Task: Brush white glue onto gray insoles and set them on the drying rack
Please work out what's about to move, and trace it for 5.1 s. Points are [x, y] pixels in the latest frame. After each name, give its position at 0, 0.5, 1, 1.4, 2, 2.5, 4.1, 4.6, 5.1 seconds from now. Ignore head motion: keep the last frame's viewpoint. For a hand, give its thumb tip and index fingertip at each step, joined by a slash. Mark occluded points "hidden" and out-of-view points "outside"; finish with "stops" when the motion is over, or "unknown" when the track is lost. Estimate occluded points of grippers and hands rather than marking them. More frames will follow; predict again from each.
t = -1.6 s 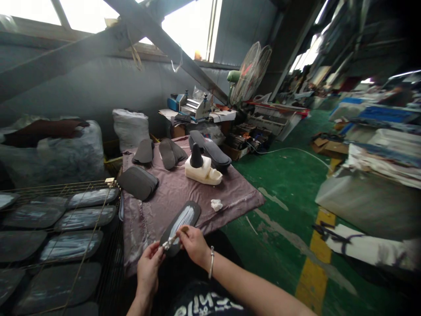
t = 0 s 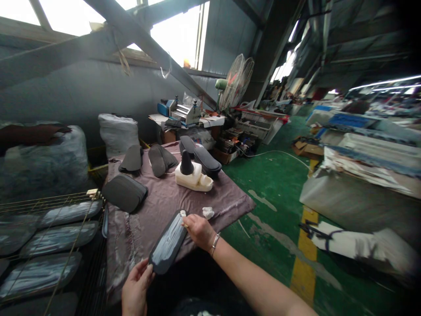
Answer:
small glue brush: [185, 219] [184, 229] [195, 212] [175, 256] [164, 262] [174, 238] hidden hidden [189, 229]
right hand: [183, 230]/[181, 229] [184, 241]/[182, 242] [198, 214]/[195, 215] [179, 252]/[177, 255] [170, 258]/[168, 262] [179, 234]/[178, 239] unknown

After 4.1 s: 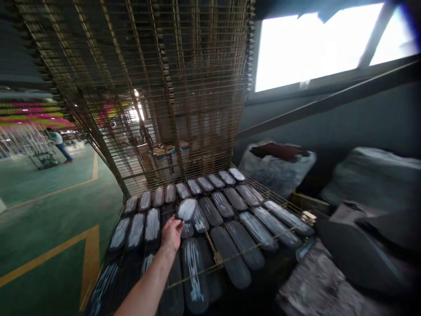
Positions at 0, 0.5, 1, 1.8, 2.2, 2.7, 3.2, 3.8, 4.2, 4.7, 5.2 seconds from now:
gray insole: [359, 255] [359, 255] [359, 255] [359, 255] [359, 255] [368, 254] outside outside outside outside outside

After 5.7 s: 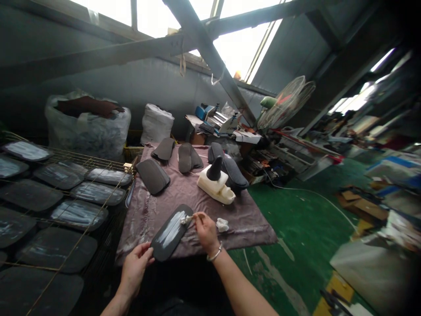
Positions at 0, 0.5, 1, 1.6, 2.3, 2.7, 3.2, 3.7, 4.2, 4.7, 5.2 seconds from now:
small glue brush: [190, 218] [184, 229] [177, 226] [165, 241] [180, 212] [168, 242] [182, 228] [171, 237] [180, 223] [185, 224] [186, 225]
right hand: [196, 216]/[193, 219] [190, 229]/[186, 231] [179, 230]/[176, 229] [170, 242]/[167, 241] [186, 216]/[182, 215] [177, 236]/[174, 242] [188, 226]/[186, 230] [180, 229]/[177, 235] [188, 220]/[184, 223] [189, 229]/[184, 226] [192, 226]/[188, 227]

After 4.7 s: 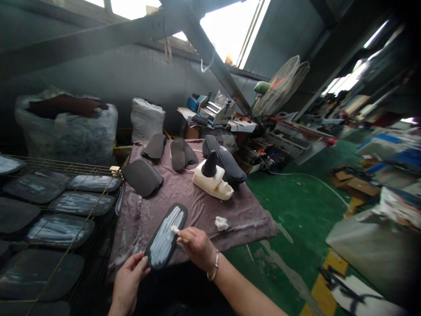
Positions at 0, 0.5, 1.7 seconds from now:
small glue brush: [178, 232] [180, 233] [170, 224]
right hand: [183, 237]/[178, 234] [186, 234]/[182, 234] [170, 232]/[168, 230]

